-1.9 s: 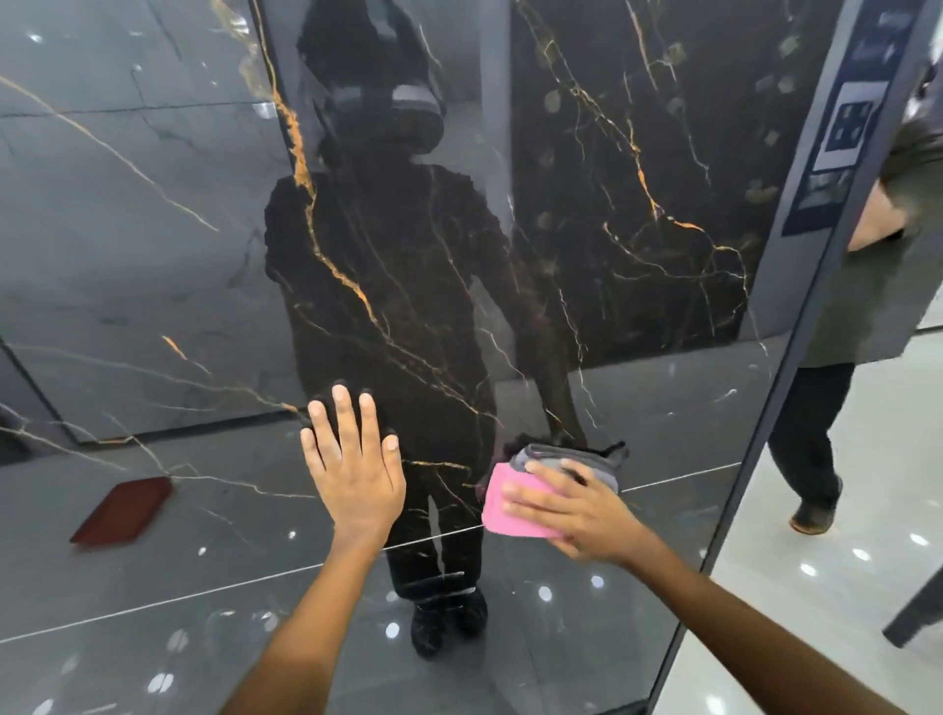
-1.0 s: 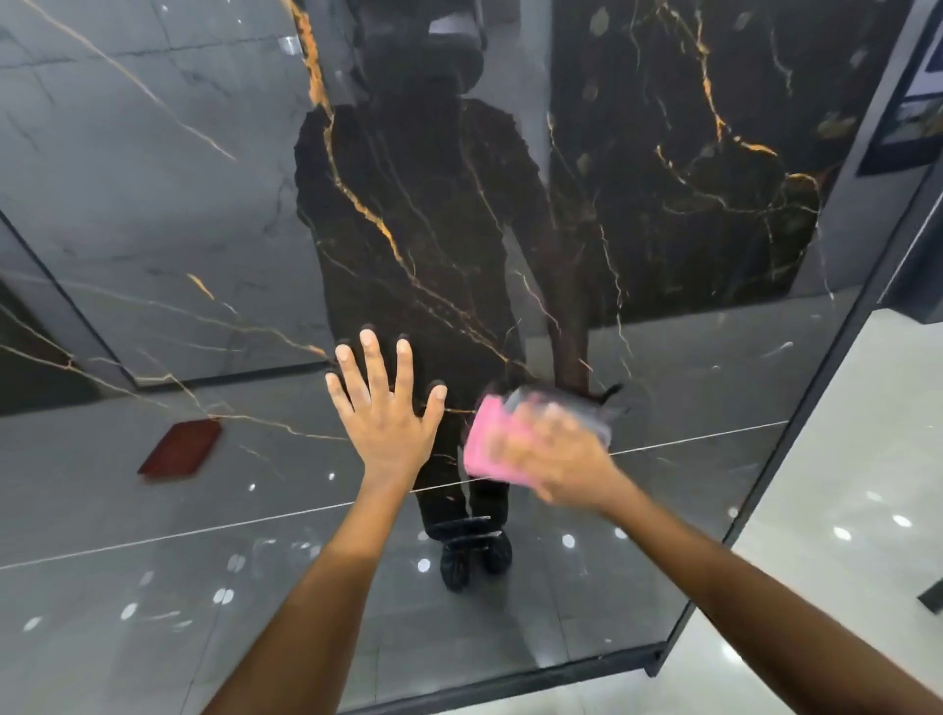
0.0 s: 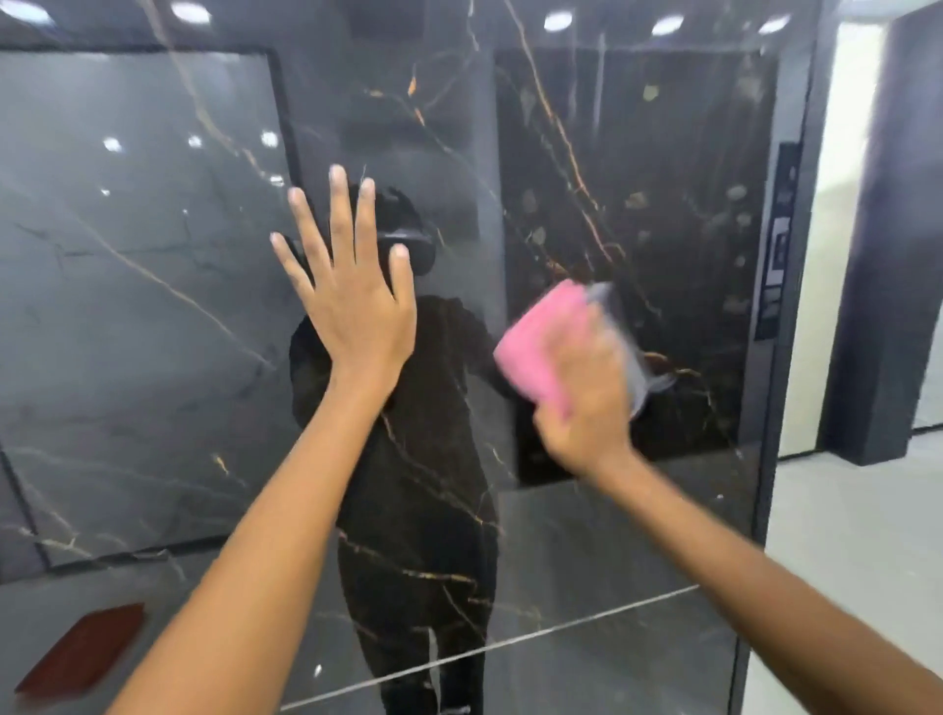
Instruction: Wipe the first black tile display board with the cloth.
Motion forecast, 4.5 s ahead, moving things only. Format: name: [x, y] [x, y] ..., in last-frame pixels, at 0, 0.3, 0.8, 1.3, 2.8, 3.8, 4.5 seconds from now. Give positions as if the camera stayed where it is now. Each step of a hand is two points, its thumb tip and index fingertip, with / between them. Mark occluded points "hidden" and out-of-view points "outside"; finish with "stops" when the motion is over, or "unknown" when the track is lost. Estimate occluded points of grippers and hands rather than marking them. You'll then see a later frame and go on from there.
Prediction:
pink and grey cloth: [567, 351] [644, 194] [680, 76] outside outside outside [689, 261]
left hand: [390, 252]/[354, 187] [395, 245]/[358, 183] [381, 157]/[355, 86] outside outside outside [610, 80]/[591, 11]
right hand: [543, 403]/[538, 333] [562, 313]/[584, 304] [673, 66]/outside outside [534, 20]/outside outside [693, 300]/[642, 278]

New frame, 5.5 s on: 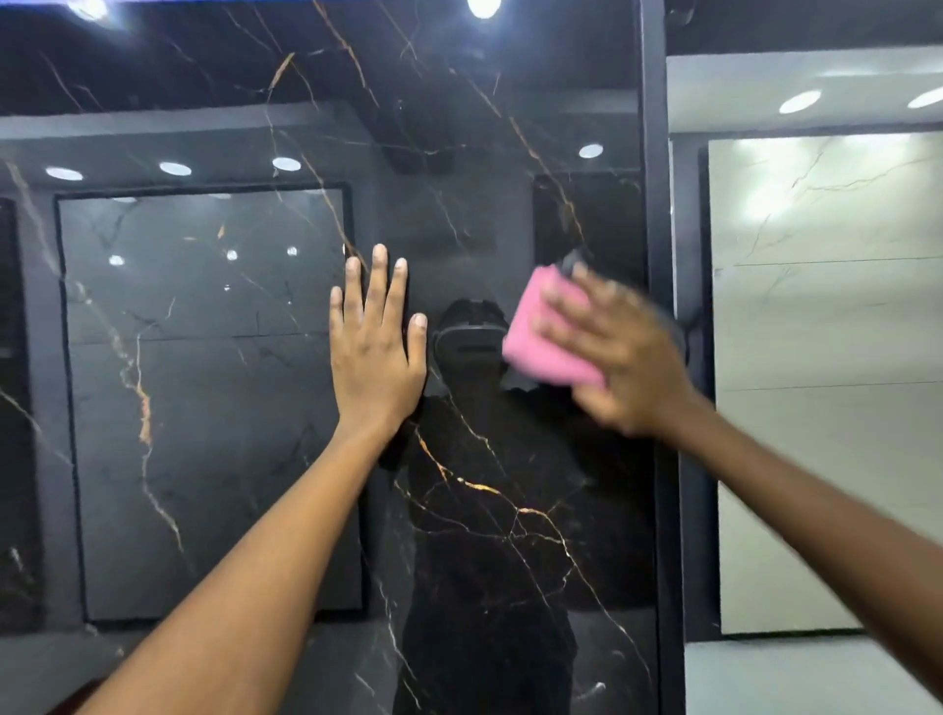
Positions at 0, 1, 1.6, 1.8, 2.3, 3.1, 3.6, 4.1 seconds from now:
pink and grey cloth: [575, 327] [555, 360] [580, 420] [563, 705] [611, 642] [595, 655] [580, 712] outside
left hand: [413, 312]/[394, 257] [396, 496]/[385, 443] [411, 587]/[386, 533] [411, 595]/[389, 543] [413, 593]/[389, 541] [413, 594]/[390, 542] [371, 638]/[352, 584] [323, 714]/[312, 658]
right hand: [575, 366]/[540, 305] [553, 394]/[531, 332] [580, 451]/[549, 396] outside/[506, 702] outside/[565, 651] [611, 643]/[568, 599] outside/[552, 682] outside/[452, 698]

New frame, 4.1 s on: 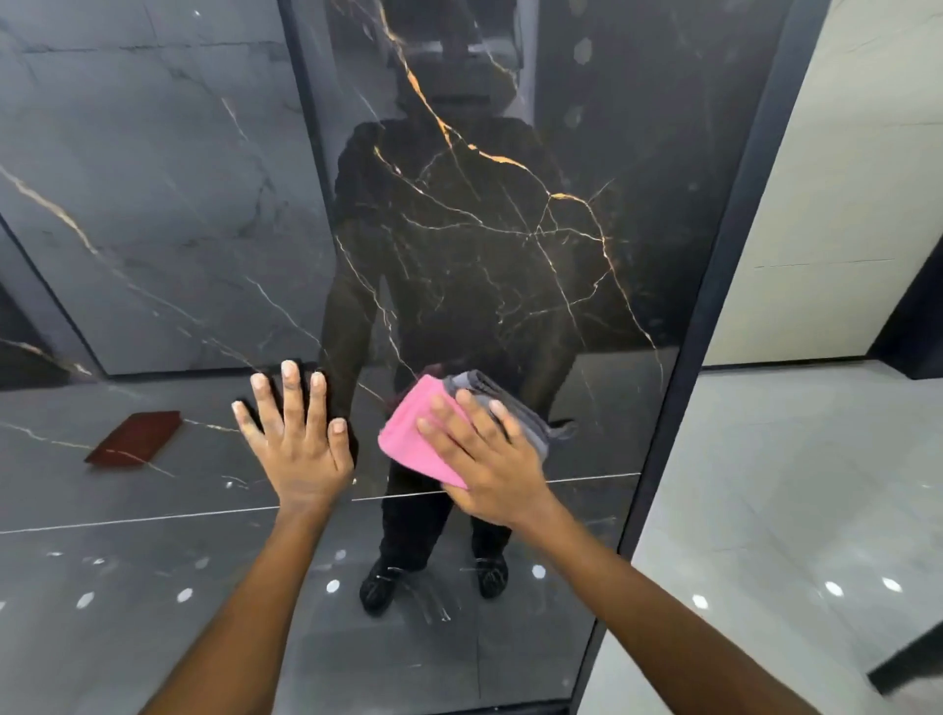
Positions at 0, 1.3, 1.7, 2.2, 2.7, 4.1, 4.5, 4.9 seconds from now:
pink and grey cloth: [454, 427] [297, 386] [227, 453] [120, 444] outside outside outside outside
left hand: [331, 408]/[307, 361] [44, 423]/outside outside outside outside outside outside outside
right hand: [473, 443]/[461, 393] [295, 387]/[313, 328] [208, 467]/[187, 420] [113, 452]/[87, 402] outside outside outside outside

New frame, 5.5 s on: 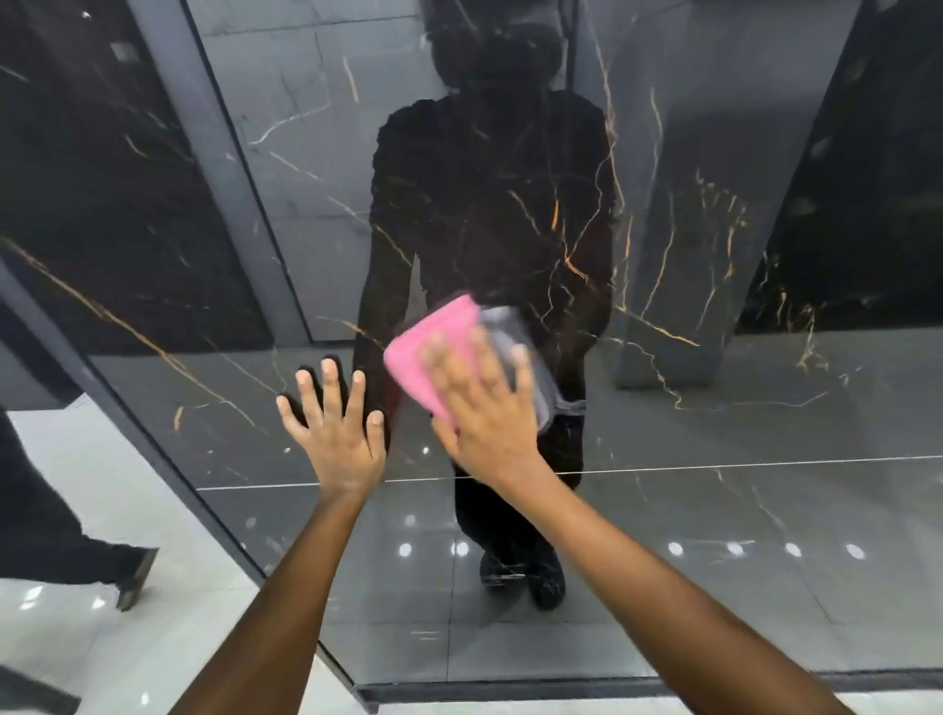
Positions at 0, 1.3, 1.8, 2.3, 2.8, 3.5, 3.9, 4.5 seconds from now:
pink and grey cloth: [463, 364] [334, 406] [305, 454] [311, 450] [333, 496] [314, 583] [300, 577] [318, 615]
left hand: [368, 397]/[348, 350] [178, 423]/[179, 377] [212, 438]/[178, 400] [223, 431]/[196, 387] [213, 452]/[192, 416] [212, 481]/[204, 440] [204, 470]/[206, 434] [204, 473]/[201, 441]
right hand: [437, 402]/[422, 341] [339, 429]/[332, 381] [292, 479]/[268, 436] [300, 476]/[281, 434] [323, 506]/[315, 467] [322, 572]/[279, 564] [309, 590]/[271, 581] [324, 604]/[295, 602]

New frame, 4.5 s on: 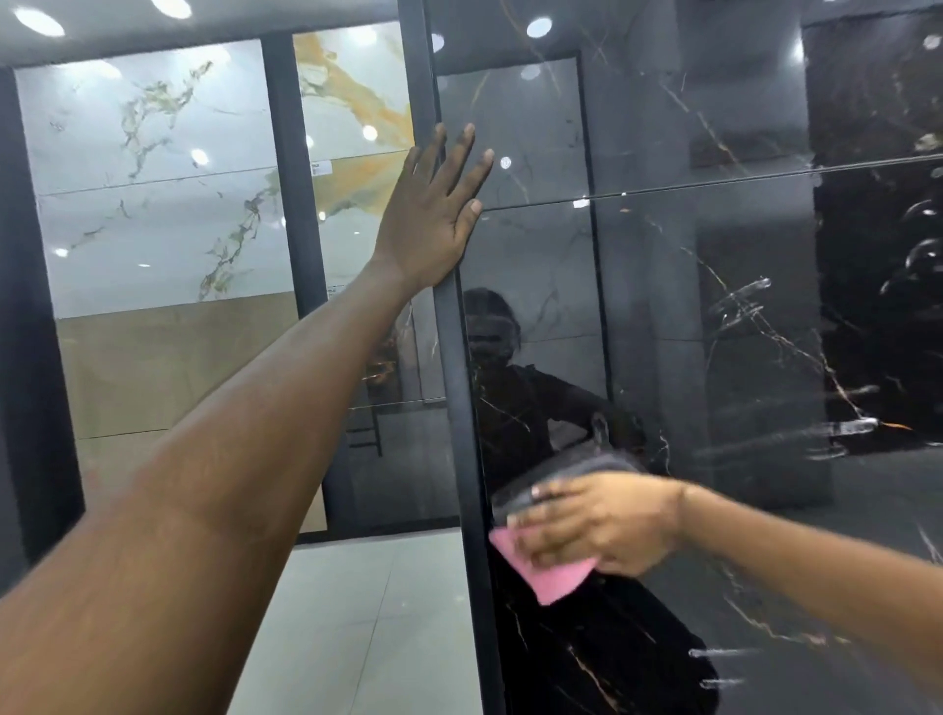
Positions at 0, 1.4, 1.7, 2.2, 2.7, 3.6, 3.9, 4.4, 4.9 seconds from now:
pink and grey cloth: [560, 531] [631, 345] [623, 394] [572, 479] [611, 589] [670, 691] [646, 607] [571, 714] outside
left hand: [470, 198]/[481, 150] [512, 332]/[487, 276] [512, 335]/[488, 279] [507, 334]/[488, 281] [525, 465]/[511, 409] [579, 523]/[580, 463] [577, 509]/[575, 447] [572, 555]/[562, 499] [571, 639]/[554, 584]
right hand: [569, 507]/[518, 510] [623, 421]/[595, 361] [630, 416]/[587, 384] [585, 474]/[540, 459] [623, 588]/[573, 596] [669, 711]/[616, 675] [634, 636]/[619, 571] outside outside

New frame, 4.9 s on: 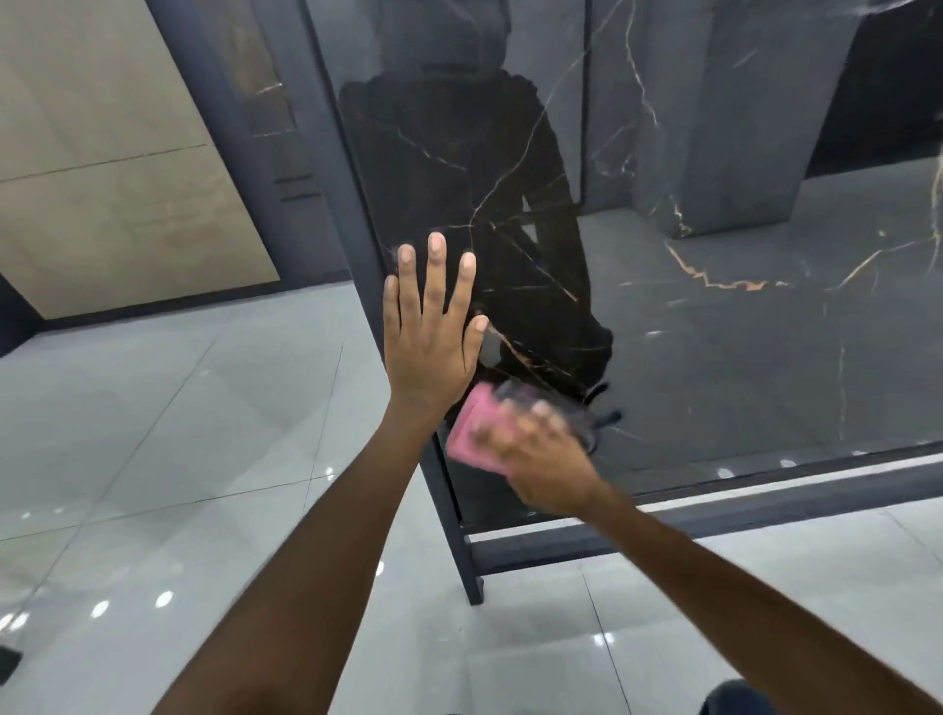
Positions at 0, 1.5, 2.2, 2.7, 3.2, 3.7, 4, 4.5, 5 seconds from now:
pink and grey cloth: [510, 427] outside outside outside [636, 104] outside outside outside outside
left hand: [476, 304]/[457, 247] outside outside outside outside outside outside outside outside
right hand: [518, 448]/[473, 412] outside outside [662, 23]/outside [644, 138]/[570, 87] outside unknown

